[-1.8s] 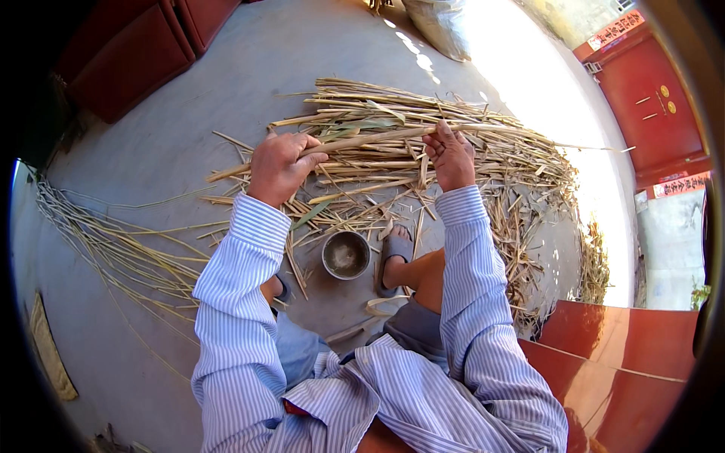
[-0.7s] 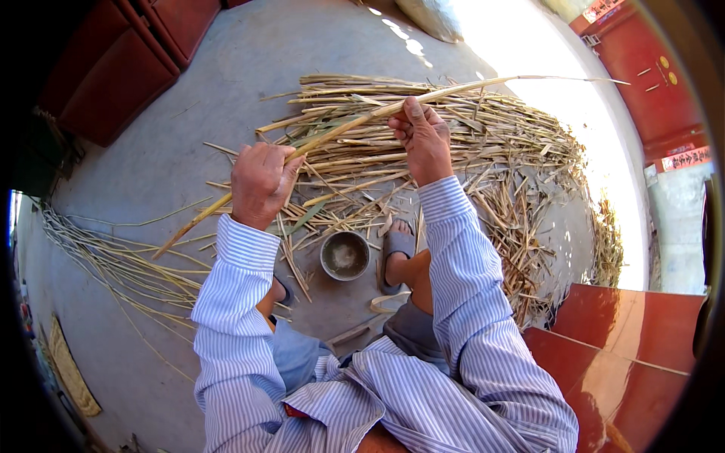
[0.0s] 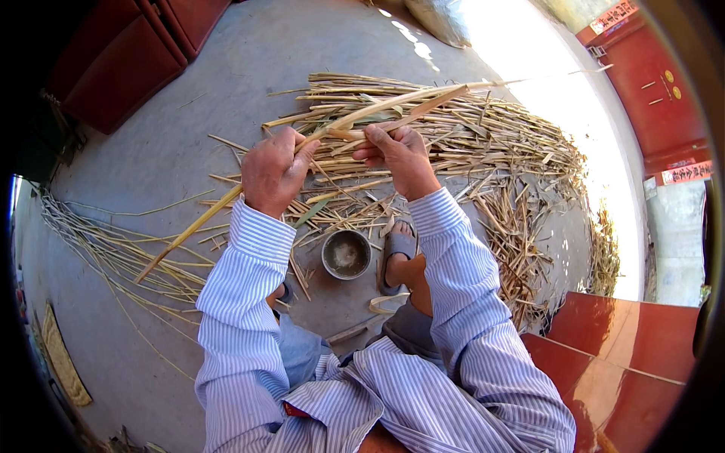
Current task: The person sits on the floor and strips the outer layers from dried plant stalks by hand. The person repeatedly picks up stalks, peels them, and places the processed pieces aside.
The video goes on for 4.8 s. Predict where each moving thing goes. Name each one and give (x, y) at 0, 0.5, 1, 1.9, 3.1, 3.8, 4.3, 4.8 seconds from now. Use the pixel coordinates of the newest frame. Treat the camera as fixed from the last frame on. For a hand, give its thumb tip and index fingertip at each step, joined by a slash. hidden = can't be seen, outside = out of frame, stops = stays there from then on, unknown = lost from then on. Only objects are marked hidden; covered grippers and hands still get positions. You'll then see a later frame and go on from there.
long dried reed stalk: (340, 122) (362, 127) (335, 145) (312, 151) (312, 149) (285, 152) (274, 163) (281, 190)
left hand: (315, 145)/(298, 148) (264, 166)/(253, 166) (337, 154)/(323, 149) (261, 169)/(249, 165) (306, 159)/(289, 169) (273, 162)/(261, 160) (283, 168)/(277, 164) (297, 191)/(289, 186)
right hand: (372, 125)/(363, 129) (485, 113)/(474, 111) (391, 112)/(385, 121) (451, 100)/(440, 107) (379, 110)/(365, 108) (402, 115)/(392, 116) (410, 118)/(402, 124) (497, 150)/(493, 150)

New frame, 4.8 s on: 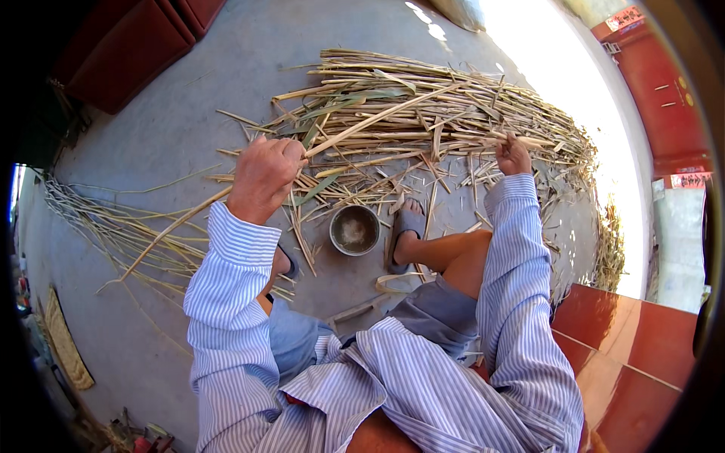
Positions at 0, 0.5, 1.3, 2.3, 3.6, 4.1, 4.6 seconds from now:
long dried reed stalk: (289, 161) (225, 244) (157, 263) hidden hidden hidden hidden
long dried reed stalk: hidden hidden hidden (413, 170) (345, 136) (350, 127) (352, 119)
left hand: (305, 162)/(296, 157) (314, 234)/(310, 230) (186, 253)/(187, 253) (308, 208)/(307, 193) (297, 145)/(291, 145) (292, 150)/(277, 151) (282, 146)/(268, 141)
right hand: (509, 133)/(506, 134) (500, 170)/(500, 173) (459, 156)/(462, 158) (404, 173)/(408, 177) (412, 113)/(405, 116) (421, 109)/(411, 113) (468, 115)/(456, 122)

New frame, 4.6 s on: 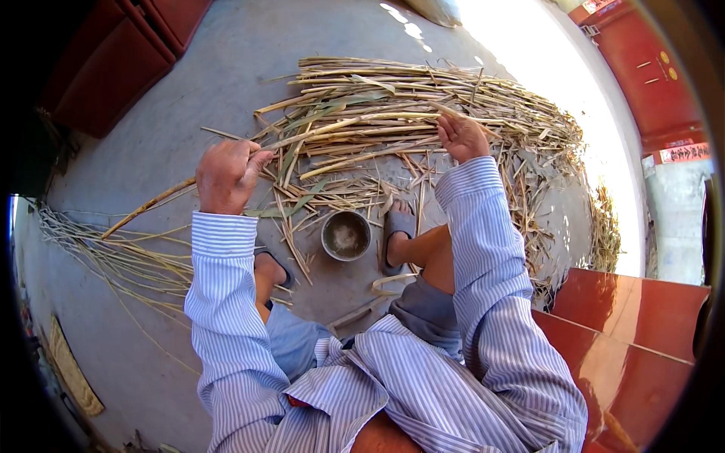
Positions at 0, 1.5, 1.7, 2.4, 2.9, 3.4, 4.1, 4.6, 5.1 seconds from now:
long dried reed stalk: (334, 126) (205, 163) (239, 177) (297, 150) (292, 138) (282, 138) (267, 132) (290, 136) (296, 142)
left hand: (268, 158)/(254, 155) (280, 149)/(273, 146) (312, 154)/(296, 159) (309, 150)/(298, 142) (273, 149)/(263, 142) (277, 146)/(267, 145) (240, 151)/(230, 149) (238, 168)/(227, 169) (274, 163)/(264, 163)
right hand: (448, 111)/(437, 119) (414, 112)/(405, 113) (353, 134)/(344, 140) (338, 131)/(330, 134) (356, 118)/(346, 123) (354, 106)/(342, 110) (428, 94)/(420, 96) (425, 81)/(414, 81) (383, 81)/(378, 89)

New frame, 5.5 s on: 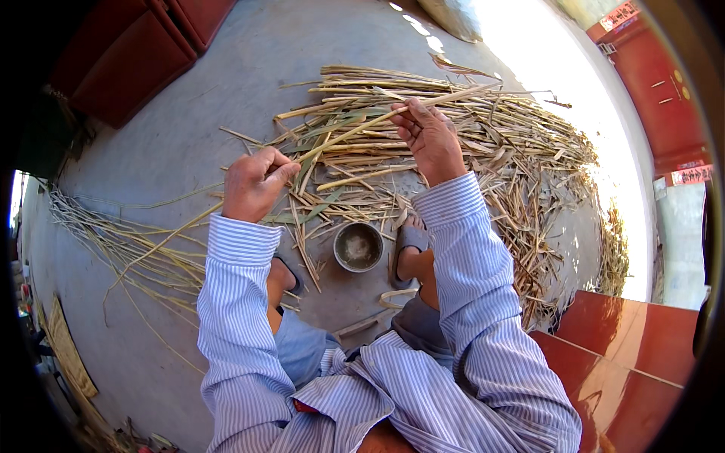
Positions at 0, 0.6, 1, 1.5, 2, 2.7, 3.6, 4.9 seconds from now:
long dried reed stalk: (312, 154) (335, 138) (323, 141) (328, 145) (338, 150) (365, 135) (346, 155) (363, 146)
left hand: (292, 169)/(284, 169) (331, 148)/(319, 148) (291, 164)/(282, 164) (316, 156)/(305, 146) (327, 156)/(324, 160) (355, 146)/(342, 146) (323, 159)/(317, 160) (354, 156)/(350, 150)
right hand: (418, 99)/(408, 102) (391, 106)/(387, 113) (419, 103)/(413, 108) (414, 106)/(407, 110) (406, 116)/(397, 115) (407, 112)/(401, 117) (426, 124)/(415, 133) (424, 107)/(412, 113)

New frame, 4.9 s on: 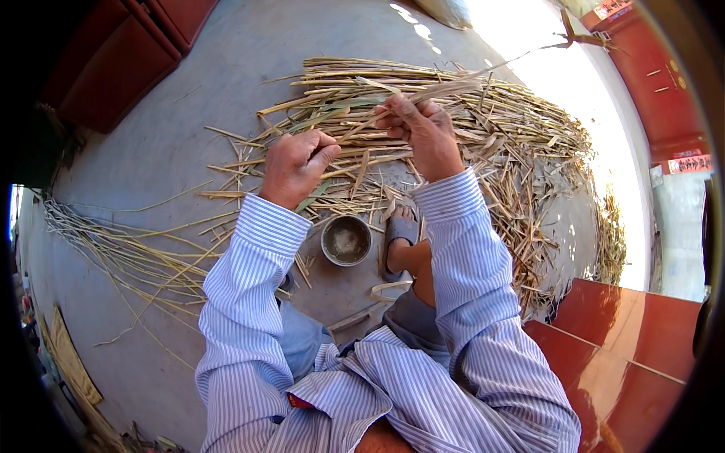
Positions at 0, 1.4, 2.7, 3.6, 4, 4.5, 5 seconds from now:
long dried reed stalk: (340, 139) (330, 139) (322, 136) (333, 139) (322, 150) (317, 140) (326, 133)
left hand: (331, 149)/(327, 144) (242, 124)/(228, 130) (305, 130)/(300, 137) (324, 140)/(316, 137) (308, 135)/(295, 132) (263, 128)/(257, 133) (322, 143)/(314, 141)
right hand: (401, 95)/(390, 103) (453, 90)/(435, 105) (371, 104)/(366, 104) (372, 107)/(369, 109) (384, 107)/(380, 104) (378, 104)/(373, 101) (366, 105)/(356, 106)

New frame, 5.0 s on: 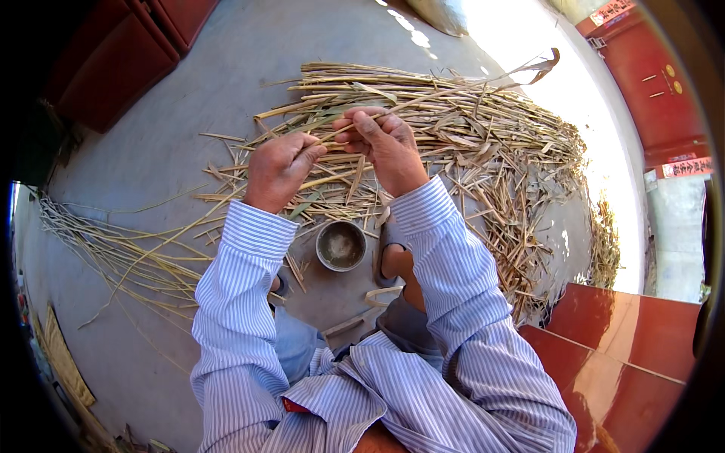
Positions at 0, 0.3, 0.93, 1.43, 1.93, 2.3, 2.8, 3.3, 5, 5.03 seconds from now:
long dried reed stalk: (325, 138) (326, 139) (324, 147) (317, 151) (320, 147) (320, 160) (319, 167) (208, 223) (111, 219) (115, 222)
left hand: (321, 148)/(313, 145) (322, 147)/(315, 147) (317, 159)/(305, 157) (303, 166)/(293, 165) (275, 176)/(264, 175) (278, 186)/(267, 184) (283, 192)/(271, 189) (300, 174)/(282, 169) (91, 239)/(89, 238) (92, 234)/(91, 233)
right hand: (366, 111)/(355, 112) (362, 115)/(351, 116) (404, 96)/(399, 110) (417, 101)/(410, 104) (486, 100)/(482, 105) (446, 115)/(442, 113) (437, 122)/(441, 120) (552, 149)/(544, 144) (463, 167)/(453, 163) (437, 165)/(427, 160)

